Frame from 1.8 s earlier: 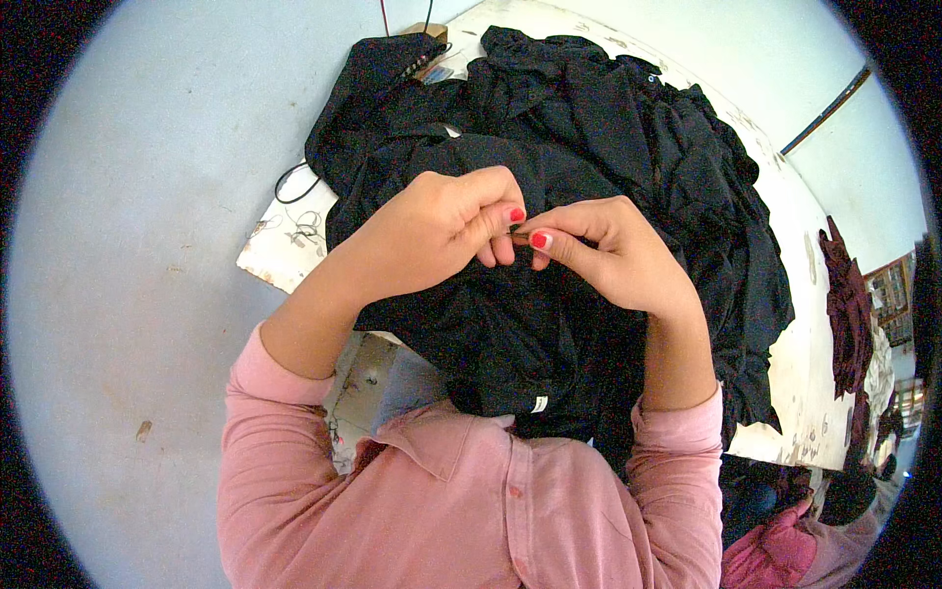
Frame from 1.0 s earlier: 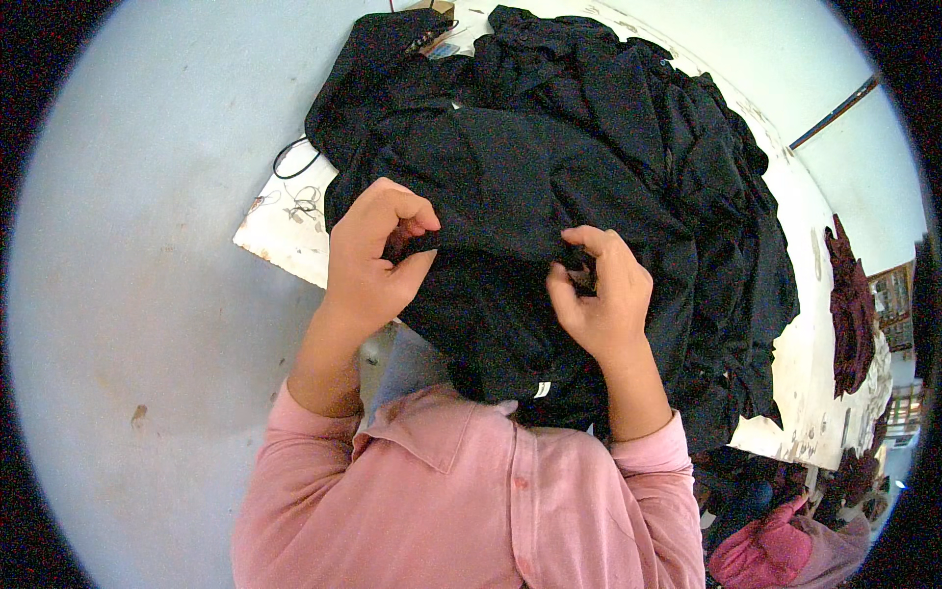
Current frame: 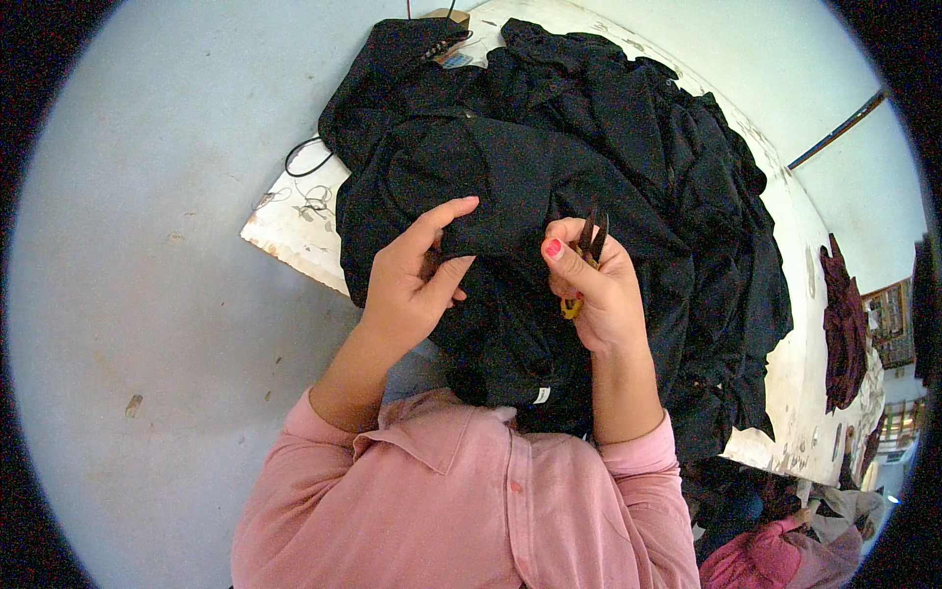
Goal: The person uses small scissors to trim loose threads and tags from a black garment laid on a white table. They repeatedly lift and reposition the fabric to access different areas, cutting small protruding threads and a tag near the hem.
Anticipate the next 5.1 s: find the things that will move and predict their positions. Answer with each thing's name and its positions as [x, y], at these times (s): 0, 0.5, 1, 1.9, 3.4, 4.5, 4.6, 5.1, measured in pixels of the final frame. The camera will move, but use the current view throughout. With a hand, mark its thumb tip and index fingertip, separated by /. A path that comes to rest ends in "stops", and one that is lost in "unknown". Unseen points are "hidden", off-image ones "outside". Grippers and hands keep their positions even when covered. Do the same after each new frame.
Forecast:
black button-up shirt: [503, 253] [505, 261] [512, 259] [494, 251] [507, 251] [564, 295] [591, 309] [617, 287]
small yellow-handled thread snips: [586, 259] [587, 248] [557, 225] [563, 224] [579, 363] [691, 381] [719, 380] [724, 361]
left hand: [471, 262]/[464, 196] [502, 271]/[480, 236] [513, 191]/[517, 182] [420, 211]/[418, 203] [416, 109]/[430, 123] [508, 295]/[515, 296] [495, 185]/[505, 185] [502, 256]/[532, 200]
right hand: [546, 245]/[546, 244] [532, 242]/[539, 238] [556, 239]/[550, 199] [512, 252]/[521, 179] [562, 361]/[566, 306] [678, 382]/[692, 372] [720, 372]/[728, 361] [701, 340]/[724, 321]

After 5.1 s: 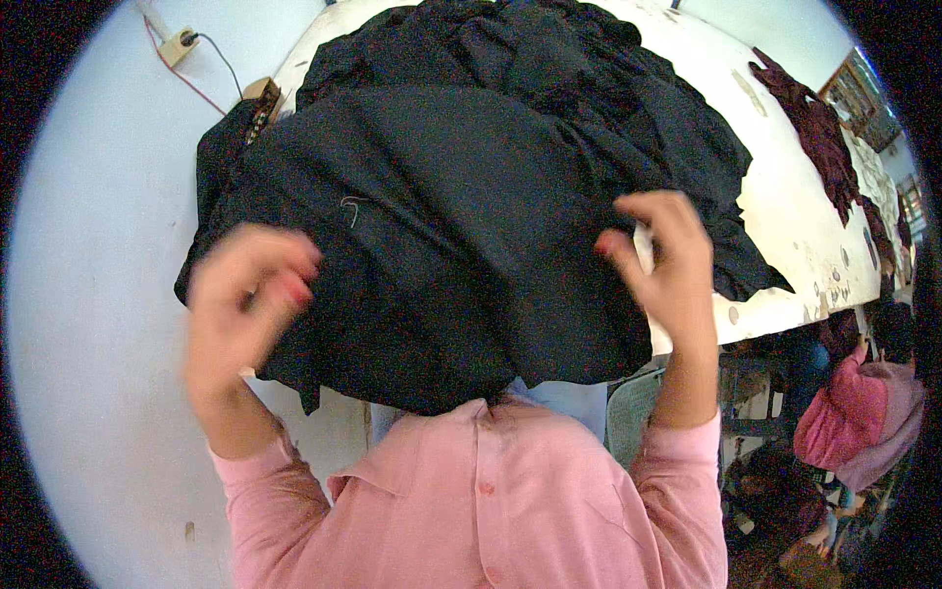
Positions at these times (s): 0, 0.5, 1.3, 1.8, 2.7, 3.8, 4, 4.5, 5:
black button-up shirt: [449, 250] [440, 243] [371, 207] [352, 213] [492, 205] [446, 210] [454, 192] [495, 223] [494, 294]
small yellow-handled thread snips: [652, 247] [760, 204] [497, 242] [622, 202] [623, 294] [585, 280] [592, 280] [687, 319] [723, 264]
left hand: [308, 301]/[305, 238] [248, 294]/[251, 293] [280, 326]/[273, 298] [227, 292]/[233, 297] [514, 289]/[506, 265] [506, 257]/[501, 241] [486, 256]/[488, 240] [475, 171]/[471, 124] [597, 280]/[637, 217]
right hand: [607, 240]/[626, 202] [742, 186]/[744, 168] [502, 242]/[479, 214] [576, 226]/[595, 214] [573, 303]/[582, 287] [547, 292]/[560, 228] [571, 274]/[579, 238] [679, 312]/[650, 291] [729, 266]/[706, 246]

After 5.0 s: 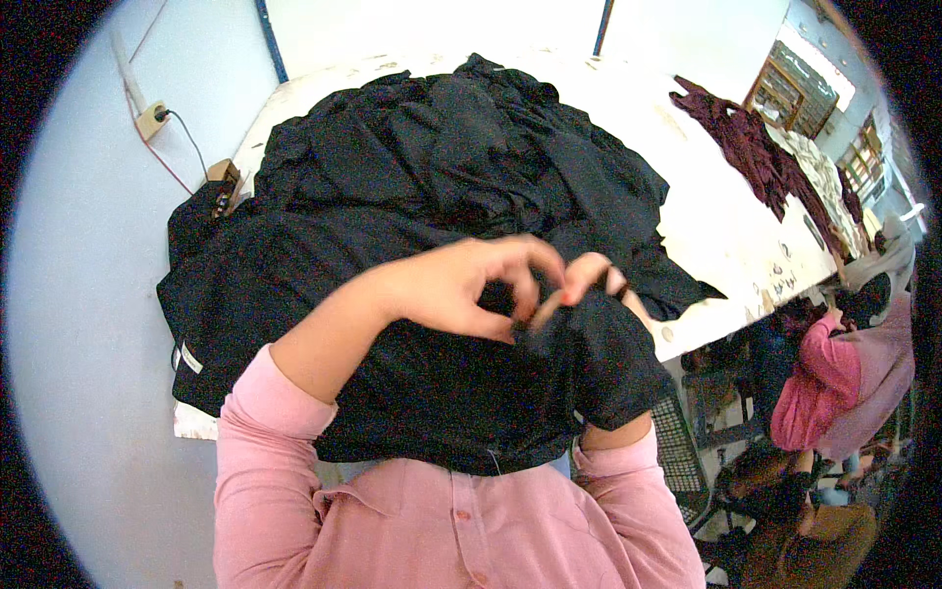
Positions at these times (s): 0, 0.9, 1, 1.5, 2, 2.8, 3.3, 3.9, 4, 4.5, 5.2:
black button-up shirt: [427, 346] [432, 282] [423, 266] [395, 370] [397, 333] [392, 345] [395, 321] [355, 359] [364, 356] [378, 362] [388, 331]
small yellow-handled thread snips: [617, 289] [643, 218] [646, 208] [662, 151] [694, 190] [519, 246] [656, 245] [509, 276] [515, 276] [567, 280] [656, 218]
left hand: [512, 324]/[540, 266] [156, 336]/[136, 300] [156, 320]/[141, 295] [488, 313]/[496, 236] [409, 218]/[404, 213] [400, 259]/[405, 245] [319, 224]/[319, 231] [432, 280]/[426, 272] [435, 284]/[424, 275] [216, 194]/[233, 199] [308, 273]/[302, 274]
right hand: [622, 289]/[600, 278] [816, 169]/[802, 153] [785, 150]/[777, 141] [620, 152]/[611, 132] [662, 177]/[644, 172] [472, 253]/[471, 232] [616, 231]/[612, 234] [487, 277]/[488, 240] [464, 291]/[465, 271] [498, 291]/[501, 278] [609, 200]/[613, 205]

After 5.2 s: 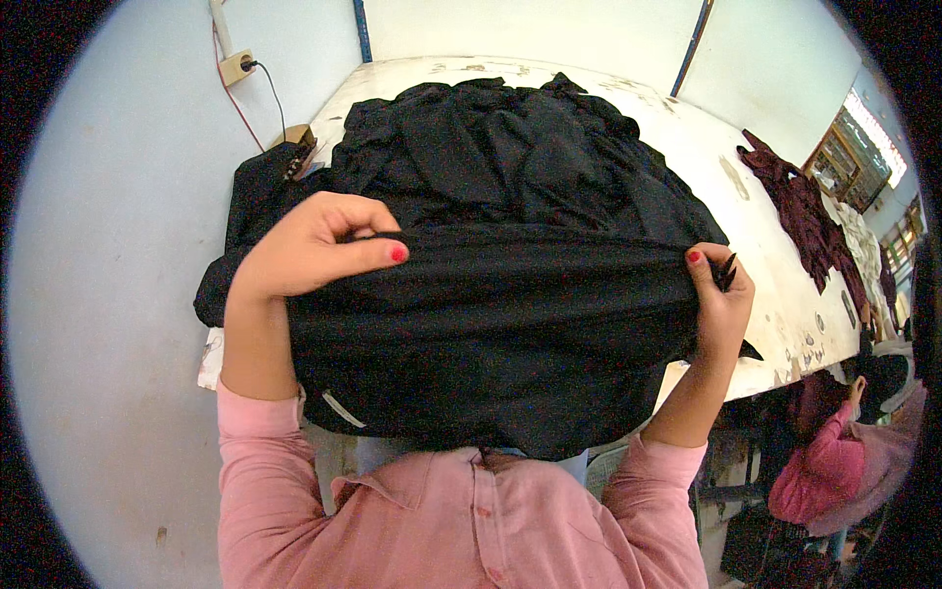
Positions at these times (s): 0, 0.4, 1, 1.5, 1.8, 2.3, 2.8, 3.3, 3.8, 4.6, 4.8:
black button-up shirt: [471, 331] [440, 349] [463, 333] [472, 338] [473, 349] [474, 331] [457, 348] [475, 349] [448, 300] [446, 319] [444, 317]
small yellow-handled thread snips: [723, 274] [606, 264] [673, 287] [632, 307] [655, 307] [741, 283] [572, 295] [623, 293] [725, 289] [641, 326] [542, 349]
left hand: [401, 257]/[391, 257] [455, 291]/[458, 272] [285, 267]/[266, 248] [455, 339]/[462, 229] [531, 306]/[517, 290] [327, 263]/[318, 243] [476, 297]/[466, 260] [445, 339]/[440, 313] [211, 204]/[203, 183] [467, 303]/[477, 332] [462, 311]/[475, 337]
right hand: [686, 248]/[687, 253] [555, 255]/[575, 214] [638, 265]/[633, 270] [582, 298]/[583, 295] [603, 296]/[605, 292] [720, 258]/[718, 259] [535, 274]/[544, 248] [617, 255]/[623, 250] [703, 264]/[709, 253] [625, 337]/[629, 300] [542, 361]/[538, 306]

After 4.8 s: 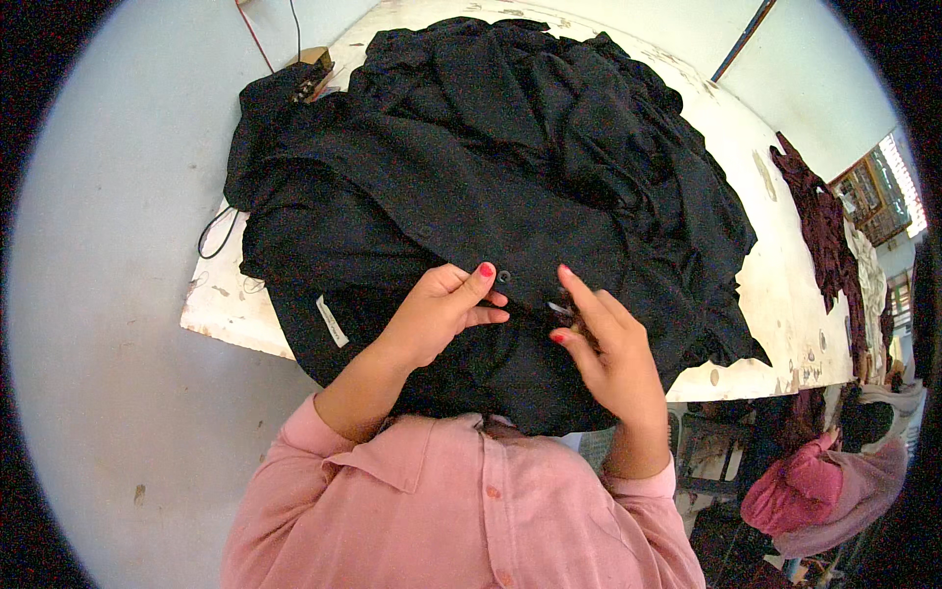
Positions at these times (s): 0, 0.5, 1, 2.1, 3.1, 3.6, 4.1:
small yellow-handled thread snips: [570, 317] [531, 299] [528, 298] [556, 286] [529, 290] [531, 291] [592, 266]
left hand: [485, 262]/[494, 292] [488, 283]/[494, 285] [489, 286]/[495, 286] [483, 262]/[488, 248] [486, 271]/[493, 261] [487, 272]/[495, 256] [455, 248]/[461, 233]
right hand: [566, 330]/[573, 269] [535, 317]/[538, 269] [533, 317]/[532, 268] [556, 303]/[561, 260] [536, 301]/[534, 269] [535, 307]/[538, 270] [562, 293]/[589, 235]

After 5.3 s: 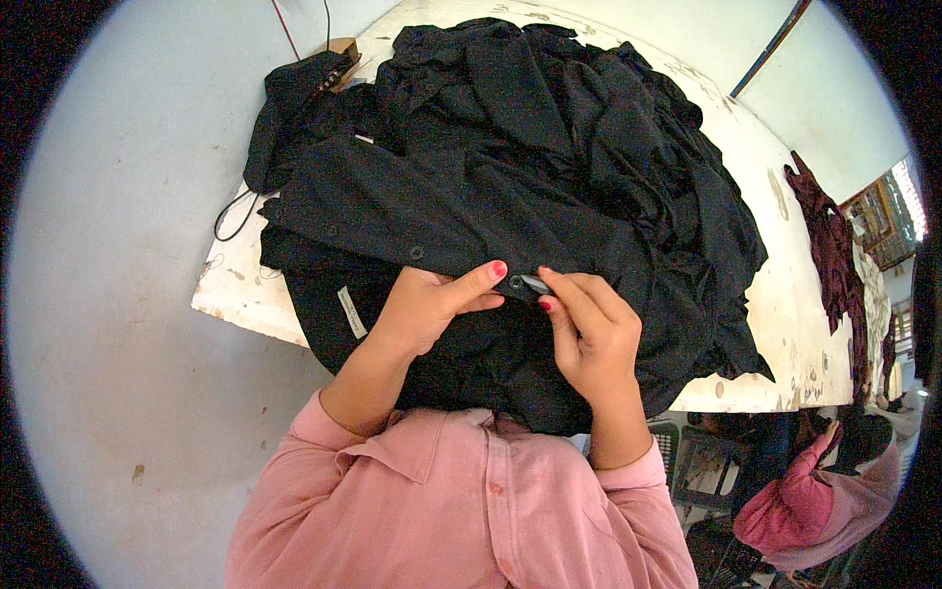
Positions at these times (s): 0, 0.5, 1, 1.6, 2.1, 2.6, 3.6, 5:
black button-up shirt: [474, 268] [476, 263] [475, 269] [475, 274] [474, 274] [478, 278] [459, 288] [464, 296]
small yellow-handled thread snips: [542, 289] [555, 305] [591, 290] [553, 307] [549, 298] [605, 282] [510, 300] [560, 336]
left hand: [496, 263]/[495, 256] [505, 271]/[508, 260] [505, 281]/[500, 254] [506, 291]/[506, 259] [504, 294]/[507, 265] [455, 237]/[469, 222] [483, 257]/[482, 239] [508, 282]/[511, 279]
right hand: [542, 303]/[547, 270] [524, 297]/[528, 271] [566, 289]/[560, 277] [550, 320]/[556, 278] [550, 309]/[553, 274] [595, 297]/[610, 257] [516, 310]/[519, 272] [541, 326]/[548, 299]

